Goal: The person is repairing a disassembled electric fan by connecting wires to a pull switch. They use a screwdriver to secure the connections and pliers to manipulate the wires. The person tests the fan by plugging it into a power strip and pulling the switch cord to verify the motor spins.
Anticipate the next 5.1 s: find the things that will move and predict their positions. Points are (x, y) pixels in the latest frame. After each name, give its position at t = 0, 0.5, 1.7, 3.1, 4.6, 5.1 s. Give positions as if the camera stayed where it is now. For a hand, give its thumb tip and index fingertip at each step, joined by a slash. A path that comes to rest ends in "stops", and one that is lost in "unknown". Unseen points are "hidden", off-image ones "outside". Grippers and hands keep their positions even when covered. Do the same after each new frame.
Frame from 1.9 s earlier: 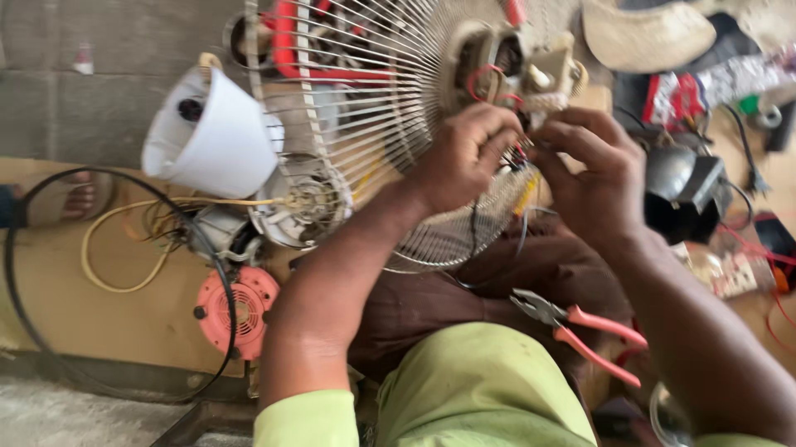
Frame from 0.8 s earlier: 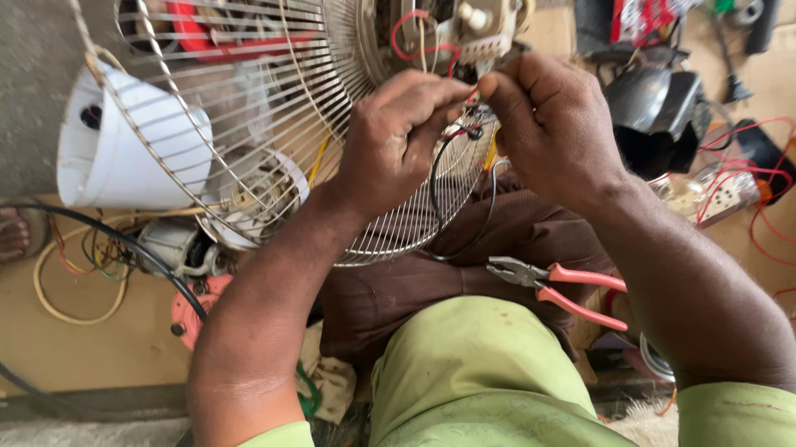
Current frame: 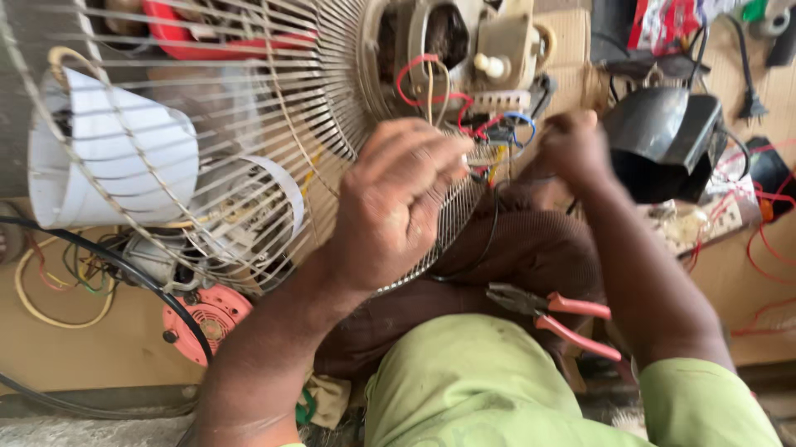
electric fan with wire grille and motor: (361, 75) (361, 75) (359, 60) (364, 49) (350, 55) (354, 54)
yellow-handled screwdriver: (500, 159) hidden (582, 198) (747, 123) (552, 193) (519, 184)
left hand: (463, 165)/(467, 140) (467, 185)/(490, 158) (476, 94)/(477, 96) (481, 90)/(479, 93) (495, 92)/(490, 96) (494, 90)/(481, 102)
right hand: (554, 129)/(551, 124) (499, 149)/(514, 129) (614, 189)/(590, 185) (729, 122)/(721, 113) (566, 204)/(554, 174) (530, 201)/(524, 177)

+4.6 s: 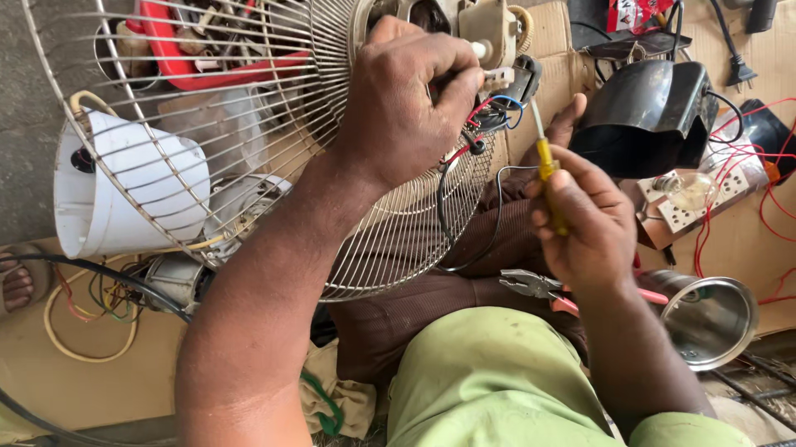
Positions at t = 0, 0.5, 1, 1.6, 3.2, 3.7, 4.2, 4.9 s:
electric fan with wire grille and motor: (338, 62) (342, 66) (338, 64) (341, 55) (354, 59) (352, 37) stops
yellow-handled screwdriver: (547, 168) (513, 160) (505, 153) (488, 167) (511, 150) (508, 146) (513, 140) (509, 129)
left hand: (477, 72)/(473, 76) (477, 71)/(466, 84) (483, 63)/(469, 76) (473, 56)/(462, 73) (472, 44)/(465, 76) (493, 36)/(471, 62) unknown
right hand: (563, 177)/(549, 151) (527, 177)/(518, 156) (514, 169)/(505, 150) (510, 158)/(469, 166) (533, 126)/(495, 138) (523, 117)/(504, 127) (537, 117)/(514, 121) (529, 103)/(499, 116)

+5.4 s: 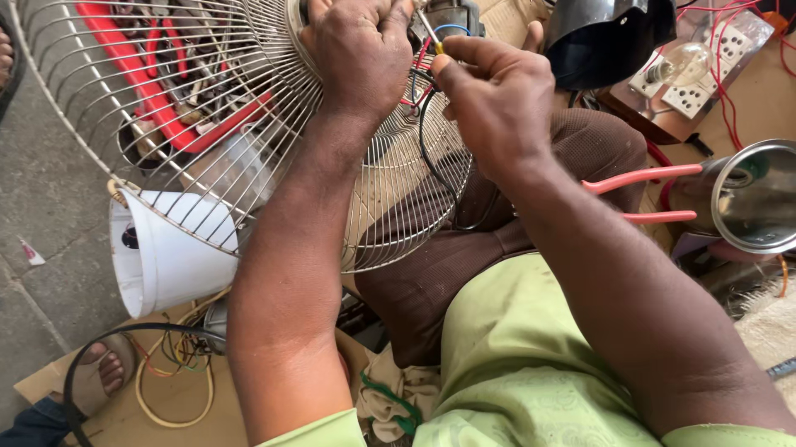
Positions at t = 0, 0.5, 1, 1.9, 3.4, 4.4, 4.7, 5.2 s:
electric fan with wire grille and motor: (289, 47) (291, 53) (288, 54) (286, 46) (302, 60) stops
yellow-handled screwdriver: (440, 52) (437, 66) (443, 82) (449, 62) (538, 89) (541, 66) (514, 88) (526, 177)
white pull-chain switch: hidden hidden hidden hidden (455, 89) (455, 168) (423, 178) (468, 152)
small black capacitor: hidden hidden hidden hidden (516, 81) (510, 62) (437, 109) (437, 109)
left hand: outside/(398, 38) (401, 13)/(399, 0) (400, 18)/(397, 5) outside/(393, 46) (421, 144)/(400, 127) (440, 185)/(437, 137) (411, 190)/(401, 185) (452, 185)/(437, 160)
right hand: (443, 57)/(445, 40) (433, 73)/(441, 50) (449, 59)/(441, 66) (439, 54)/(444, 55) (510, 105)/(540, 82) (514, 81)/(515, 51) (484, 103)/(487, 82) (502, 176)/(489, 173)

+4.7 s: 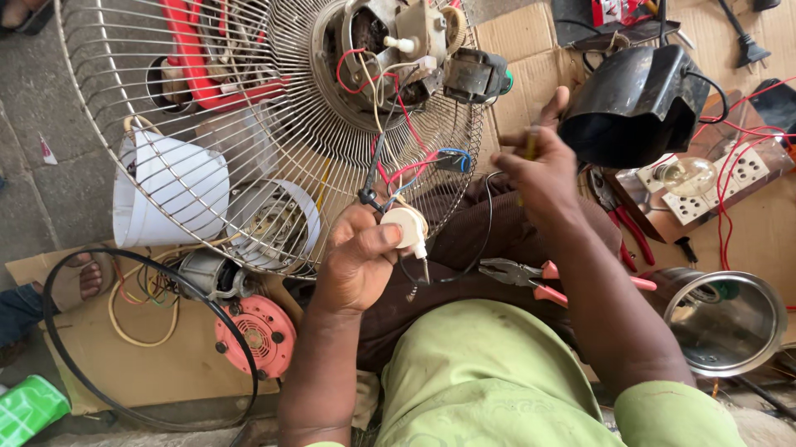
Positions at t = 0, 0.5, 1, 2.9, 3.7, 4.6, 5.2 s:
yellow-handled screwdriver: (531, 145) (513, 233) (485, 280) (479, 194) stops
white pull-chain switch: (404, 230) (459, 208) (435, 218) (442, 218) (489, 216) (458, 224) (457, 210)
black power plug with cord: (750, 51) (750, 51) hidden hidden (469, 278) (449, 291) (570, 298)
left hand: (392, 233)/(386, 223) (433, 235)/(430, 203) (431, 233)/(428, 212) (450, 255)/(442, 230) (383, 238)/(376, 221) (452, 222)/(454, 209) (465, 246)/(471, 231)
right hand: (493, 160)/(503, 141) (485, 236)/(475, 228) (465, 289)/(460, 284) (661, 100)/(673, 88) (498, 228)/(483, 221) (518, 243)/(502, 230) (656, 254)/(653, 213)

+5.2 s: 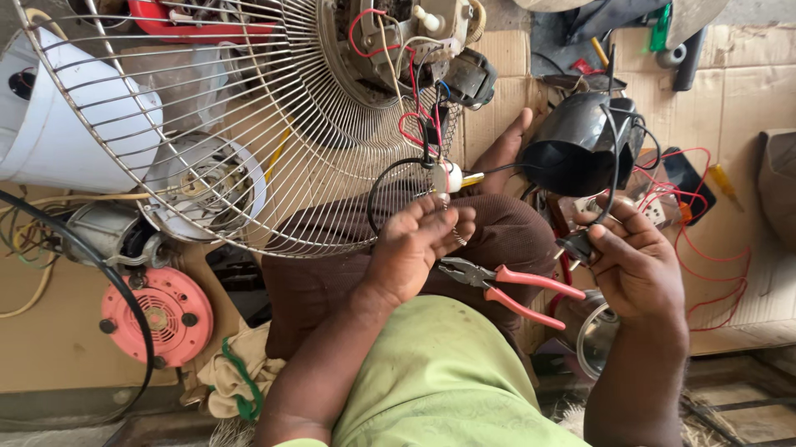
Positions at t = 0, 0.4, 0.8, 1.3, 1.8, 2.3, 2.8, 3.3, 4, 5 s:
white pull-chain switch: (448, 178) (377, 200) (376, 202) (371, 199) (372, 199) (371, 200) (386, 203) (410, 214) (440, 190) (445, 188)
black power plug with cord: (577, 246) (714, 199) (705, 198) (670, 189) (671, 188) (663, 185) (638, 195) stops
left hand: (447, 215)/(451, 203) (386, 259)/(398, 251) (388, 264)/(400, 258) (386, 262)/(398, 255) (386, 262)/(399, 256) (386, 263)/(398, 256) (399, 270)/(411, 264) (421, 288)/(437, 284) (458, 257)/(457, 258) (426, 284)/(422, 281)
right hand: (600, 234)/(598, 201) (678, 223)/(684, 214) (678, 204)/(691, 208) (651, 197)/(662, 202) (652, 201)/(664, 205) (647, 196)/(658, 200) (642, 201)/(645, 196) (499, 231)/(484, 197) (417, 211)/(456, 187) (465, 180)/(454, 185)

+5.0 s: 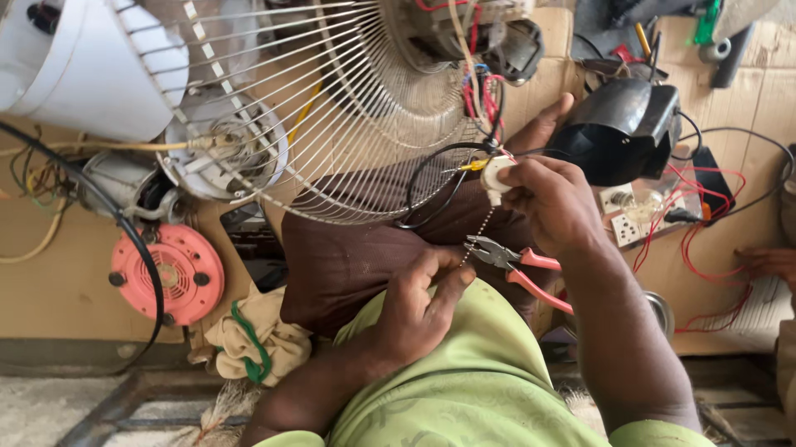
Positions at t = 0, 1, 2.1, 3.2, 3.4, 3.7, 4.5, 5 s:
electric fan with wire grille and motor: (379, 37) (379, 37) (375, 77) (417, 76) (450, 57) (433, 79) (416, 70) (454, 70)
white pull-chain switch: (498, 175) (460, 185) (527, 187) (567, 195) (571, 193) (571, 197) (572, 195) (578, 197)
left hand: (470, 269)/(463, 266) (418, 247)/(438, 257) (274, 70)/(229, 63) (343, 81)/(253, 25) (404, 141)/(327, 9) (383, 128)/(290, 5) (373, 132)/outside (422, 171)/(294, 30)
right hand: (515, 170)/(502, 173) (464, 177)/(451, 184) (540, 177)/(526, 177) (581, 185)/(562, 181) (585, 185)/(567, 183) (591, 191)/(574, 184) (592, 188)/(570, 180) (599, 191)/(582, 188)

